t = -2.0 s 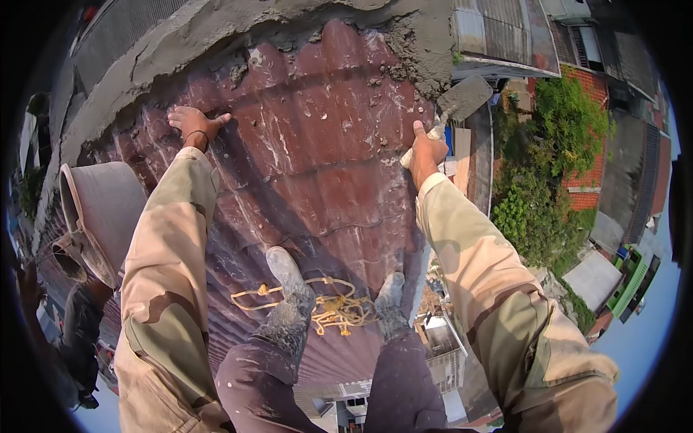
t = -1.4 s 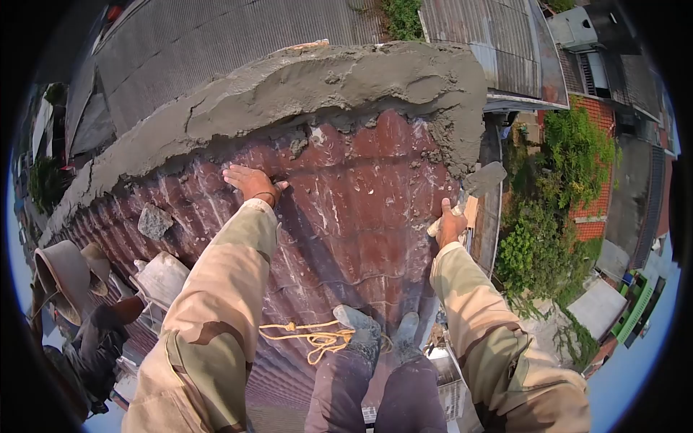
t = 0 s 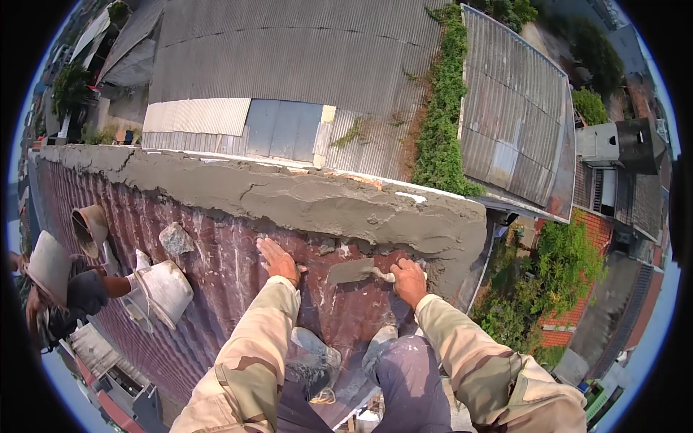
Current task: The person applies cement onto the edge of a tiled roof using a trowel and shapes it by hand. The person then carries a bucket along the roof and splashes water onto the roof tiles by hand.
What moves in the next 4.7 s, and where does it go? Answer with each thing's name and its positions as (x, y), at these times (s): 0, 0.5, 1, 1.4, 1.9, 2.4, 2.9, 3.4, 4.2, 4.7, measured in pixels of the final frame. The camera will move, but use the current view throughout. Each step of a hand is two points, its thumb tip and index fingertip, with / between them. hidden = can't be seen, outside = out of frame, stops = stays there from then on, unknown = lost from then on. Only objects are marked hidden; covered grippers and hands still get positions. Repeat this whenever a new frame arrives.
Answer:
metal trowel with pale handle: (362, 272) (361, 268) (358, 265) (327, 290) (326, 304) (306, 303) (282, 282) (194, 306) (209, 316) (222, 337)
white bucket of wet cement: (162, 292) (162, 292) (162, 292) (162, 292) (162, 292) (161, 294) (169, 298) (213, 329) (223, 328) (218, 330)
left hand: (302, 269)/(270, 238) (303, 264)/(264, 243) (237, 299)/(220, 294) (164, 354)/(175, 332) (167, 325)/(175, 315) (166, 329)/(168, 321) (186, 321)/(185, 316) (232, 361)/(225, 356) (233, 362)/(223, 357) (223, 361)/(216, 354)
right hand: (398, 278)/(394, 272) (394, 279)/(394, 272) (386, 281)/(389, 271) (349, 307)/(361, 304) (348, 323)/(360, 326) (331, 327)/(342, 328) (303, 311)/(315, 306) (223, 319)/(221, 304) (217, 311)/(221, 307) (236, 339)/(239, 333)

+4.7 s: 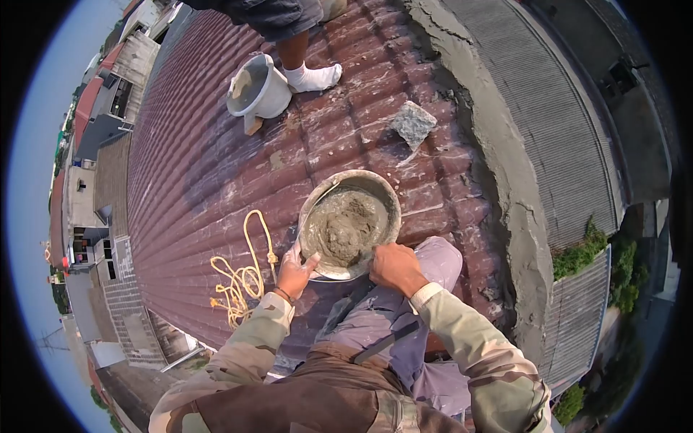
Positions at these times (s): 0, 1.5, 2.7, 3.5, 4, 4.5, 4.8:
metal trowel with pale handle: (357, 240) (350, 247) (557, 324) (562, 374) (581, 348) (555, 345) (557, 346)
white bucket of wet cement: (349, 225) (295, 220) (402, 185) (401, 197) (417, 153) stops
left hand: (319, 254)/(311, 235) (289, 255)/(295, 246) (372, 220)/(371, 220) (398, 271)/(383, 269) (609, 269)/(599, 268) (560, 325)/(548, 317) (553, 328)/(545, 324)
right hand: (376, 264)/(382, 263) (372, 274)/(380, 277) (552, 359)/(547, 358) (549, 400)/(539, 405) (570, 372)/(573, 370) (544, 364)/(548, 362) (542, 365)/(546, 363)

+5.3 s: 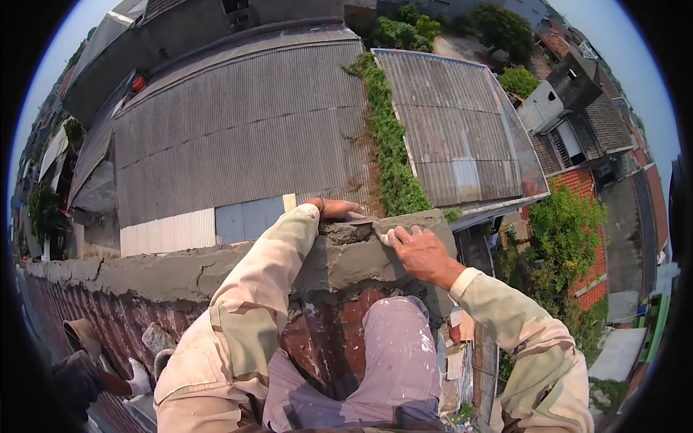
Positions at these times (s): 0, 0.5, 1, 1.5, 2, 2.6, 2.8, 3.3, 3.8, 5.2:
metal trowel with pale handle: (368, 224) (371, 227) (379, 233) (344, 271) (375, 262) (376, 212) (354, 218) (326, 225) (320, 229) (388, 273)
left hand: (358, 207)/(359, 215) (368, 208)/(370, 220) (368, 210)/(369, 217) (363, 208)/(369, 213) (365, 206)/(369, 210) (356, 204)/(358, 208) (337, 207)/(333, 213) (321, 196)/(319, 218) (317, 193)/(320, 218) (329, 202)/(329, 216)
right hand: (404, 250)/(400, 238) (414, 255)/(403, 235) (425, 269)/(416, 247) (361, 311)/(361, 307) (397, 302)/(394, 297) (408, 229)/(408, 224) (380, 241)/(383, 238) (345, 253)/(351, 254) (345, 265)/(351, 256) (397, 311)/(396, 316)

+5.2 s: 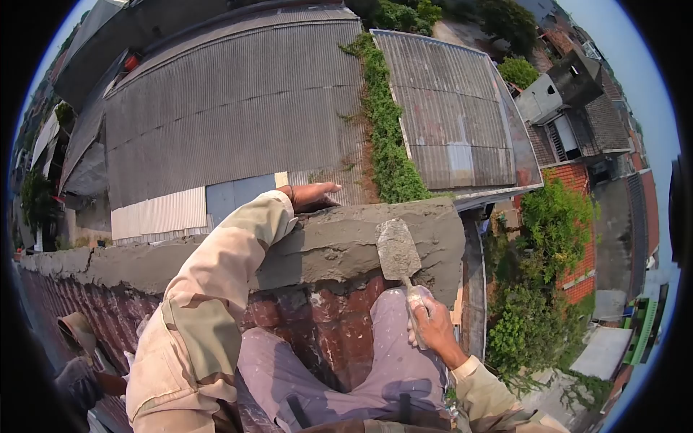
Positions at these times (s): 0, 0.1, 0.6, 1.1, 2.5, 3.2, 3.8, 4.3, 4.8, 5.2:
metal trowel with pale handle: (403, 264) (424, 255) (415, 202) (423, 211) (308, 268) (301, 260) (297, 325) (282, 296) (178, 391) (157, 390)
white bucket of wet cement: (157, 364) (157, 364) (157, 364) (157, 364) (157, 364) (157, 364) (180, 382) (201, 396) (196, 384) (186, 388)
left hand: (341, 186)/(337, 200) (343, 188)/(336, 202) (343, 187)/(339, 194) (341, 186)/(339, 204) (289, 195)/(304, 196) (293, 326)/(271, 288) (221, 344)/(204, 324) (203, 412)/(171, 403) (190, 414)/(185, 404) (191, 412)/(180, 402)
right hand: (413, 304)/(410, 309) (435, 301)/(437, 297) (443, 215)/(444, 217) (439, 270)/(440, 255) (313, 316)/(310, 321) (306, 300)/(309, 304) (292, 346)/(314, 328) (301, 342)/(304, 344) (227, 399)/(206, 388) (164, 380)/(161, 372)

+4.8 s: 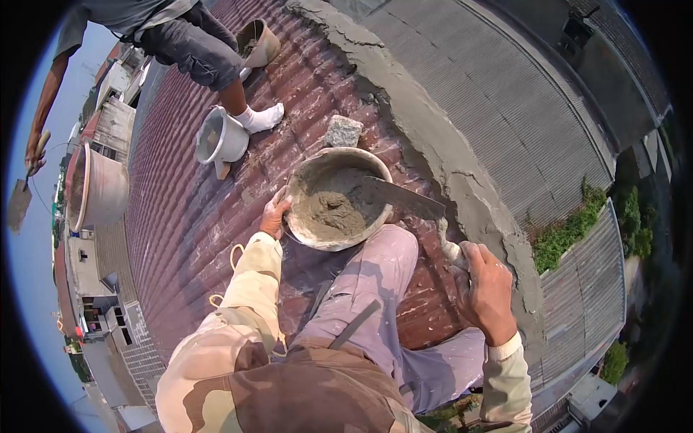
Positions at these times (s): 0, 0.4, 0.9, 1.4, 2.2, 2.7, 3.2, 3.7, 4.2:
metal trowel with pale handle: (422, 209) (379, 174) (395, 191) (384, 218) (342, 212) (337, 222) (336, 220) (473, 284) (561, 348)
white bucket of wet cement: (337, 199) (344, 193) (352, 194) (355, 189) (334, 196) (339, 195) (363, 195) stops
left hand: (290, 198)/(288, 187) (302, 202)/(303, 185) (313, 198)/(312, 168) (325, 194)/(322, 166) (284, 198)/(294, 195) (264, 202)/(294, 196) (256, 211)/(286, 205) (309, 163)/(304, 143) (592, 267)/(581, 276)
right hand: (461, 267)/(467, 246) (416, 188)/(422, 182) (427, 213)/(431, 214) (418, 248)/(424, 243) (368, 227)/(371, 231) (352, 243)/(356, 261) (352, 248)/(355, 255) (477, 333)/(475, 327) (553, 381)/(553, 379)

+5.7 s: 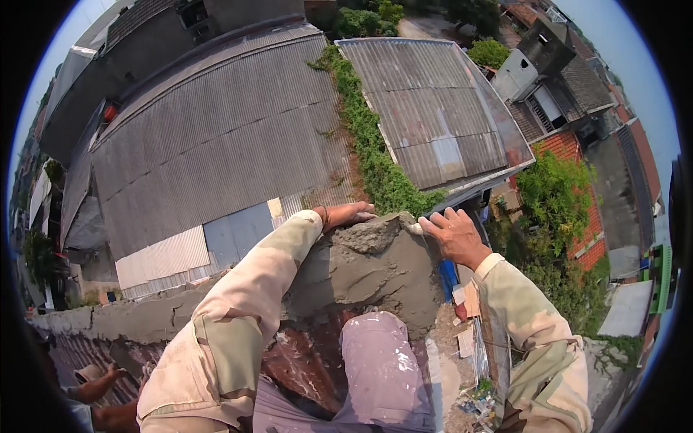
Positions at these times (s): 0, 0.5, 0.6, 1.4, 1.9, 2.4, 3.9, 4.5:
metal trowel with pale handle: (401, 222) (404, 219) (403, 219) (402, 221) (406, 222) (412, 232) (399, 280) (345, 285)
left hand: (368, 206)/(373, 212) (373, 207)/(369, 213) (374, 207)/(370, 212) (371, 201)/(375, 204) (360, 192)/(380, 200) (378, 197)/(386, 203) (380, 201)/(384, 212) (368, 199)/(376, 206)
right hand: (442, 235)/(425, 220) (444, 230)/(427, 215) (445, 229)/(429, 214) (438, 247)/(432, 229) (451, 250)/(439, 231) (446, 278)/(440, 253) (415, 327)/(409, 323) (374, 332)/(375, 321)

